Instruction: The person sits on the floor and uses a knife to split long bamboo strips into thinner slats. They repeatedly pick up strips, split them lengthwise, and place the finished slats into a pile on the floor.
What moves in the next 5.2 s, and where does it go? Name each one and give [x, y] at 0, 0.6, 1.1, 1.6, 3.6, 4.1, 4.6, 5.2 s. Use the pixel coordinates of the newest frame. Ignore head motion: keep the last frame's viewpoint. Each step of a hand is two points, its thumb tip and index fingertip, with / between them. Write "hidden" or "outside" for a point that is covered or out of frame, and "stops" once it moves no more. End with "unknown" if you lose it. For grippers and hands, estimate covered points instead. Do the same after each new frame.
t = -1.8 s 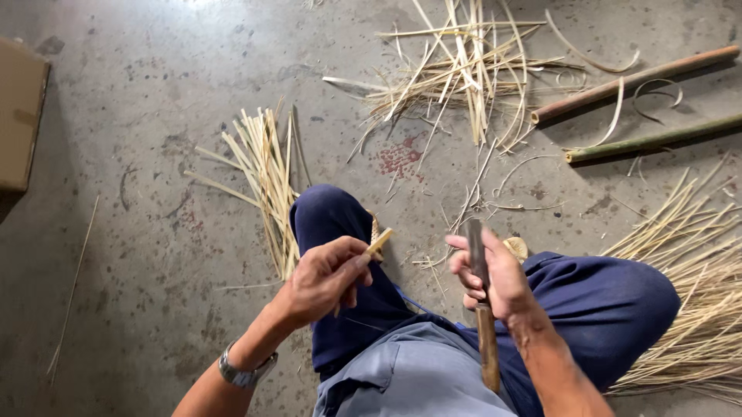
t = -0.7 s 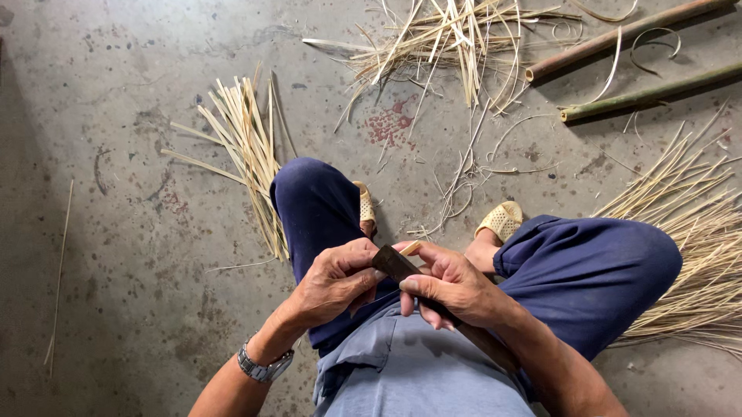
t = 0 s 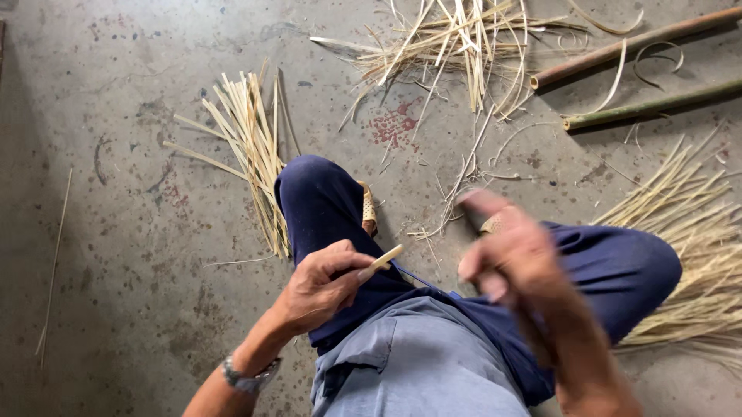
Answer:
knife with wooden handle: [510, 281] [520, 270] [439, 222] [410, 215] [464, 88] [460, 122] [449, 154] [484, 200]
thin bamboo slat: [362, 273] [342, 283] [308, 86] [352, 116] [340, 111] stops
long flat bamboo strip: [378, 52] [378, 52] [378, 52] [378, 52] [370, 40] [387, 60] [396, 91] [326, 117]
left hand: [369, 275]/[380, 275] [366, 282]/[374, 274] [382, 191]/[395, 158] [383, 208]/[379, 172] unknown
right hand: [478, 236]/[465, 200] [490, 230]/[478, 206] [417, 193]/[416, 197] [391, 190]/[393, 191] [442, 72]/[445, 72] [433, 111]/[434, 115] [417, 133]/[420, 142] [456, 207]/[459, 213]

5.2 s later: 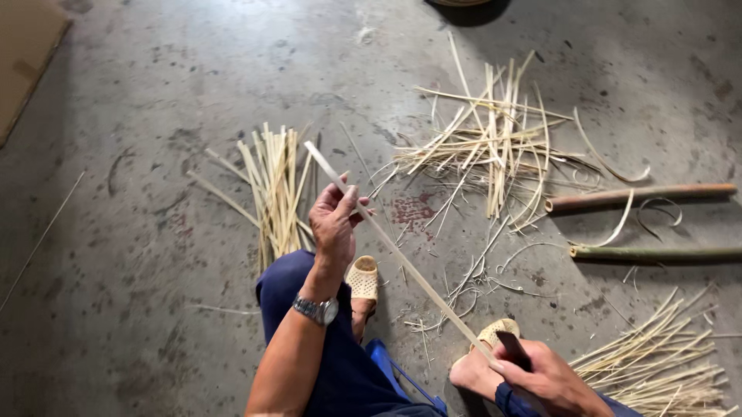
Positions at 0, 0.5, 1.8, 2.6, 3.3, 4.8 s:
knife with wooden handle: [524, 368] [563, 404] outside [533, 383] [506, 241] [515, 256]
long flat bamboo strip: [400, 255] [407, 292] [436, 286] [477, 240] [549, 149] [554, 171]
left hand: [351, 190]/[347, 175] [330, 187]/[327, 179] [318, 192]/[321, 182] [380, 204]/[366, 177] [396, 251]/[399, 216] [387, 316]/[397, 272]
right hand: [495, 366]/[495, 370] [535, 411]/[539, 411] outside/[600, 416] [527, 330]/[518, 332] [516, 205]/[519, 214] [504, 219]/[507, 233]

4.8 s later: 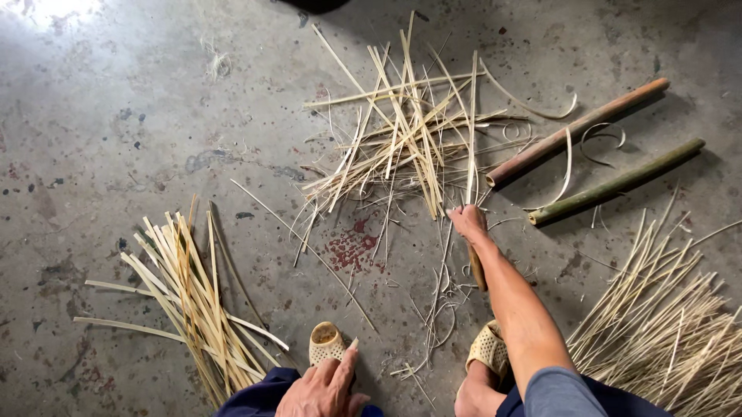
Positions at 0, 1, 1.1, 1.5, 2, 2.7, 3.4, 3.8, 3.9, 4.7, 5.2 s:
knife with wooden handle: [472, 241] [430, 323] [430, 332] [437, 297] [453, 233] [431, 213] [462, 181] [645, 327] [635, 372] outside outside
small bunch of straight bamboo strips: [417, 137] [390, 190] stops
yellowish bamboo strip: hidden hidden hidden hidden hidden hidden [417, 131] [520, 211] [502, 248] [294, 321] [342, 320]
left hand: [362, 402]/[354, 344] [361, 390]/[360, 368] [361, 392]/[360, 369] [362, 396]/[361, 372] [362, 401]/[361, 374] [361, 402]/[360, 374] [352, 394]/[364, 364] [375, 365]/[356, 320] [372, 339]/[350, 296] [304, 326]/[303, 307] [317, 315]/[319, 292]
right hand: [446, 207]/[455, 220] [403, 279]/[408, 278] [402, 289]/[408, 291] [411, 261]/[421, 268] [427, 201]/[433, 207] [405, 182]/[412, 190] [446, 144]/[446, 152] [626, 277]/[621, 282] [630, 325]/[624, 327] [577, 370]/[585, 348] [438, 387]/[436, 376]

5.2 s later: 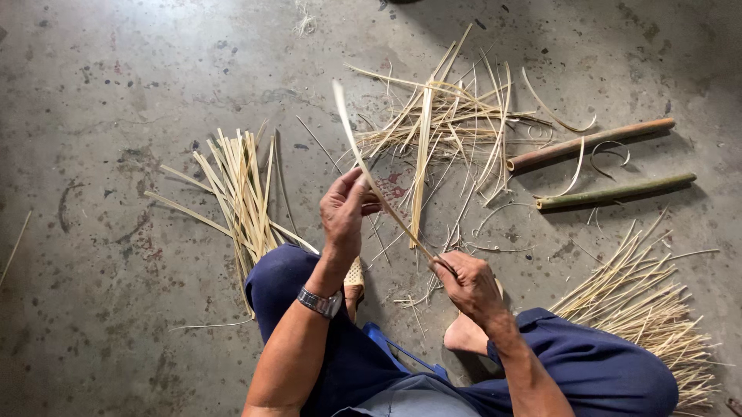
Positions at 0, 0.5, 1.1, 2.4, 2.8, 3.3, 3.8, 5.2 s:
knife with wooden handle: [473, 303] [469, 315] [494, 259] [443, 236] [454, 226] [432, 237] [465, 241] [527, 354]
yellowish bamboo strip: [377, 195] [383, 217] [482, 170] hidden hidden hidden hidden hidden
pale flat bamboo strip: hidden hidden hidden hidden hidden [425, 140] [443, 161] [475, 272]
left hand: [362, 181]/[365, 169] [358, 180]/[362, 175] [380, 211]/[383, 194] [365, 226]/[366, 203] [370, 227]/[370, 205] [369, 231]/[369, 210] [388, 199]/[389, 181] [479, 279]/[478, 259]
right hand: [436, 266]/[436, 260] [435, 295]/[430, 295] [481, 216]/[482, 223] [433, 198]/[435, 210] [434, 194]/[437, 202] [420, 195]/[422, 203] [450, 209]/[446, 214] [530, 296]/[508, 299]

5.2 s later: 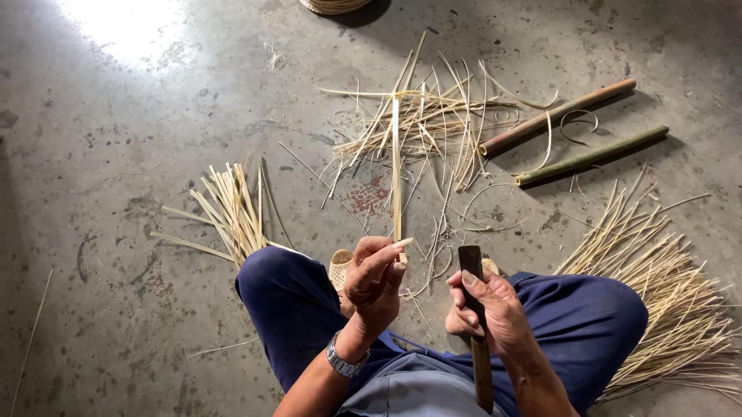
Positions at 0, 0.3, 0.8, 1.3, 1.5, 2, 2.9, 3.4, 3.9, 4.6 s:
knife with wooden handle: [478, 328] [478, 329] [482, 327] [484, 322] [486, 320] [468, 332] [451, 332] [451, 334] [458, 322] [455, 320]
pale flat bamboo strip: [400, 259] [400, 261] [374, 242] [383, 254] [406, 274] [410, 308] [394, 289] [376, 280] [377, 280] [338, 271]
left hand: [405, 265]/[400, 249] [401, 265]/[399, 249] [376, 251]/[380, 237] [379, 257]/[389, 243] [410, 273]/[413, 261] [420, 314]/[422, 298] [425, 323]/[427, 303] [427, 326]/[426, 306] [433, 326]/[422, 246] [435, 246]/[412, 197]
right hand: [471, 276]/[455, 283] [473, 277]/[454, 283] [469, 283]/[460, 263] [484, 265]/[454, 254] [478, 278]/[454, 256] [452, 337]/[443, 305] [439, 343]/[430, 314] [442, 344]/[438, 323] [445, 329]/[436, 290] [435, 266]/[420, 259]

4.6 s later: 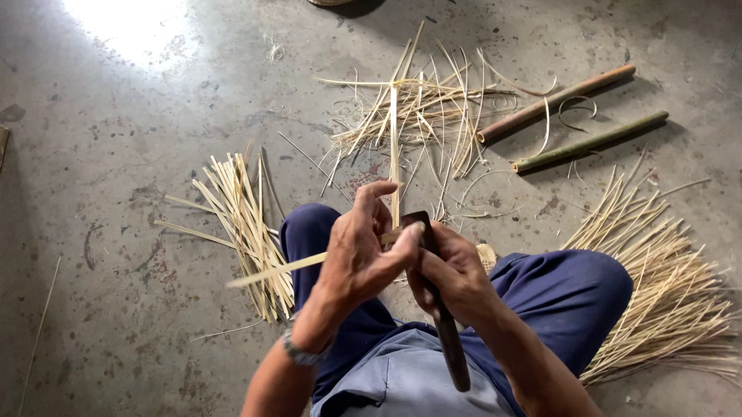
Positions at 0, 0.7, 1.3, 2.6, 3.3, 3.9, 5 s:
knife with wooden handle: [438, 301] [434, 293] [467, 288] [432, 248] [439, 261] [481, 239] [401, 272]
pale flat bamboo strip: [322, 257] [299, 268] [285, 281] [378, 250] [367, 289] [356, 296] [348, 227]
thin curved bamboo sliver: hidden hidden hidden [423, 206] [425, 236] [442, 237] hidden
left hand: [416, 229]/[392, 183] [362, 208]/[361, 191] [270, 195]/[290, 179] [376, 234]/[374, 211] [384, 233]/[391, 240] [325, 225]/[336, 223] [303, 169]/[313, 168]
right hand: [417, 249]/[403, 244] [413, 240]/[400, 231] [447, 233]/[431, 225] [416, 209]/[413, 210] [415, 242]/[408, 245] [471, 214]/[464, 221] [365, 251]/[362, 253]

